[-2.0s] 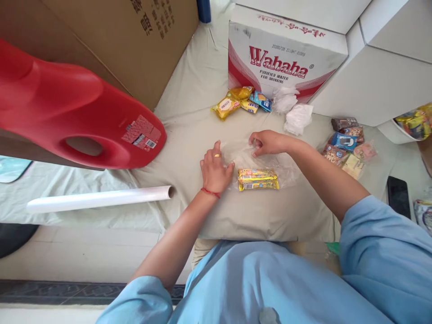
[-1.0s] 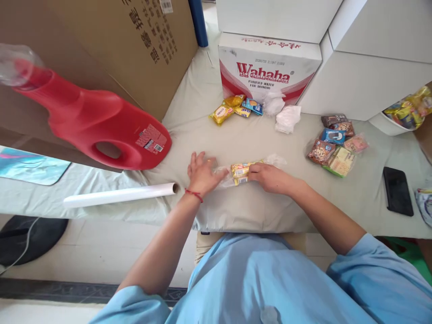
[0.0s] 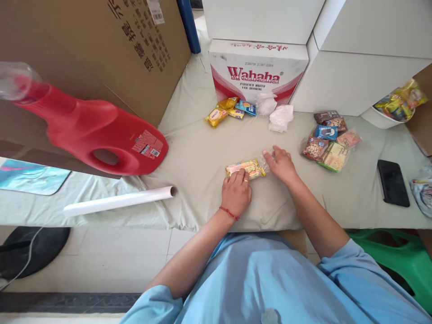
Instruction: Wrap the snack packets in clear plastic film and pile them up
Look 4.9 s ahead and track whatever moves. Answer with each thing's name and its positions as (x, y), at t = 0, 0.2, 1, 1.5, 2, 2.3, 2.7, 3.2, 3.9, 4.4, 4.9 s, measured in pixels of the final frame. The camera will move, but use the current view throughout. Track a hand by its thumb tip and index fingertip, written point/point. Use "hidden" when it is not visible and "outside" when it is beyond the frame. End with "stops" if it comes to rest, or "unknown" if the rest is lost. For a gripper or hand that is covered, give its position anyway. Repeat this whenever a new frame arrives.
bundle of yellow snack sticks: (245, 170) (246, 170) (239, 168) (234, 166) (243, 178) (259, 186) (316, 177) (312, 171) stops
clear plastic film sheet: (249, 168) (249, 169) (238, 168) (233, 166) (244, 179) (260, 186) (317, 177) (312, 171) stops
clear plastic film sheet: (281, 118) (281, 118) (281, 118) (281, 118) (281, 118) (281, 118) (281, 118) (281, 118) (279, 116) (272, 154) (262, 176)
clear plastic film sheet: hidden hidden hidden hidden hidden hidden hidden hidden hidden (274, 157) (266, 181)
left hand: (247, 185)/(250, 173) (247, 185)/(251, 172) (236, 202)/(245, 190) (217, 192)/(218, 185) (234, 183)/(227, 172) (254, 185)/(251, 179) (245, 189)/(243, 186) (206, 201)/(208, 191) (220, 207)/(221, 190) (225, 196)/(226, 195) (260, 172)/(258, 172)
right hand: (266, 155)/(271, 152) (263, 160)/(265, 161) (243, 182)/(234, 172) (238, 174)/(228, 169) (253, 163)/(243, 165) (266, 179)/(259, 180) (313, 172)/(306, 168) (309, 177)/(305, 166) (287, 117)/(283, 114) (282, 159)/(286, 161) (267, 186)/(271, 190)

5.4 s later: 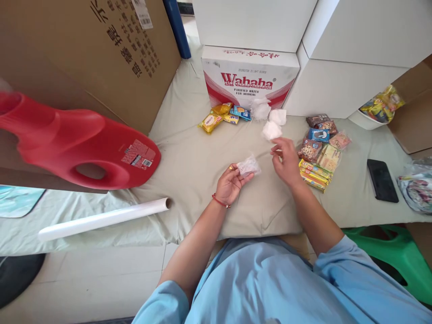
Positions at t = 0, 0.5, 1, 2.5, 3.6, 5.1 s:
clear plastic film sheet: (248, 167) (252, 163) (253, 162) (249, 157) (253, 159) (260, 181)
left hand: (242, 169)/(239, 168) (239, 165)/(234, 163) (245, 170)/(245, 168) (243, 166)/(237, 166) (230, 165)/(230, 166) (221, 180)/(216, 176)
right hand: (272, 155)/(270, 144) (263, 165)/(262, 164) (262, 162)/(259, 158) (250, 172)/(247, 170) (269, 158)/(272, 159) (301, 182)/(303, 184)

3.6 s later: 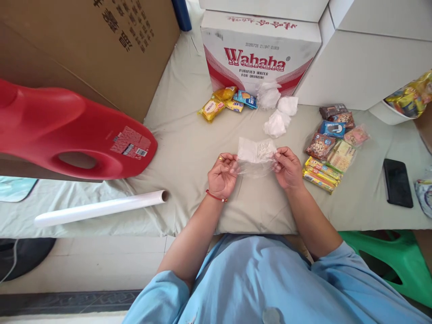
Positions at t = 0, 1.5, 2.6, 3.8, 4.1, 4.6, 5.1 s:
clear plastic film sheet: (257, 155) (262, 177) (258, 153) (240, 150) (241, 159) (250, 163) (253, 162)
left hand: (231, 160)/(231, 161) (221, 175)/(216, 170) (225, 158)/(215, 146) (204, 147)/(177, 138) (210, 158)/(200, 153) (216, 164)/(212, 154) (230, 174)/(234, 159)
right hand: (275, 154)/(277, 154) (307, 182)/(309, 183) (299, 172)/(299, 174) (256, 189)/(250, 193) (277, 193)/(271, 199) (290, 187)/(286, 194) (310, 176)/(303, 177)

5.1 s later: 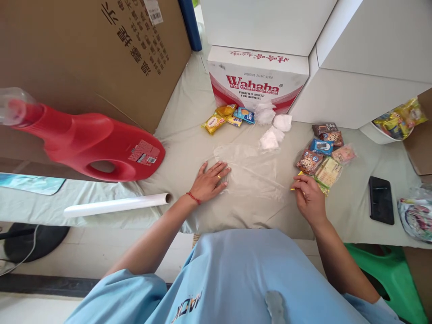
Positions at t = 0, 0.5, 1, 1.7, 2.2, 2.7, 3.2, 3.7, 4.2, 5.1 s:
clear plastic film sheet: (247, 173) (245, 173) (247, 182) (246, 182) (241, 188) stops
blue snack packet: (244, 115) (244, 115) (244, 115) (244, 115) (240, 114) (254, 118) (256, 137) stops
small yellow snack packet with dark stripe: (234, 121) (234, 121) (234, 121) (234, 121) (234, 121) (234, 121) (235, 119) (245, 132) (239, 182) (241, 186)
left hand: (226, 182)/(230, 169) (227, 192)/(229, 170) (221, 206)/(230, 180) (230, 178)/(232, 169) (231, 179)/(230, 163) (230, 179)/(230, 163) (231, 179)/(230, 163) (230, 179)/(230, 164) (229, 178)/(230, 164) (222, 225)/(225, 214)
right hand: (295, 190)/(288, 190) (243, 207)/(242, 211) (243, 173)/(238, 164) (219, 220)/(214, 211) (243, 120)/(243, 118) (257, 119)/(257, 119) (241, 120)/(242, 116) (245, 132)/(248, 137) (244, 188)/(238, 174) (269, 222)/(266, 217)

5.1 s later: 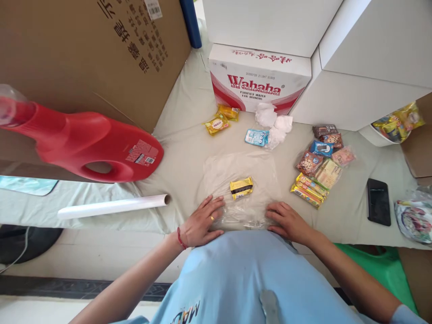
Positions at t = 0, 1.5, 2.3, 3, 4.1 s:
clear plastic film sheet: (241, 189) (232, 184) (245, 186) (242, 186) (274, 176)
small yellow snack packet with dark stripe: (241, 187) (233, 183) (240, 185) (235, 184) (273, 176)
left hand: (222, 226)/(225, 215) (231, 196)/(238, 197) (231, 188)/(232, 185) (243, 201)/(245, 194) (211, 209)/(214, 205)
right hand: (269, 224)/(266, 218) (242, 192)/(233, 190) (247, 206)/(233, 197) (249, 177)/(251, 177) (275, 173)/(271, 169)

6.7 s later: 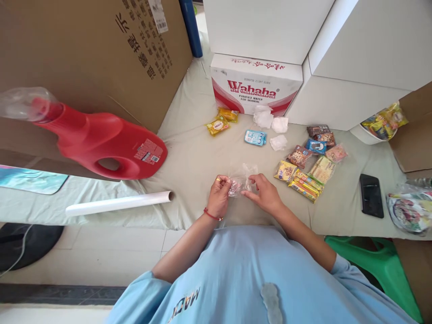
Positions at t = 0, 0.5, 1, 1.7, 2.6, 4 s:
clear plastic film sheet: (242, 181) (244, 184) (241, 181) (250, 171) (248, 177) (249, 178)
left hand: (232, 179)/(228, 182) (219, 174)/(216, 181) (219, 175)/(216, 182) (246, 188)/(240, 178) (223, 173)/(223, 181) (227, 170)/(225, 161)
right hand: (247, 187)/(250, 183) (268, 179)/(271, 180) (255, 185)/(254, 169) (260, 165)/(260, 170) (275, 163)/(271, 172) (270, 189)/(270, 193)

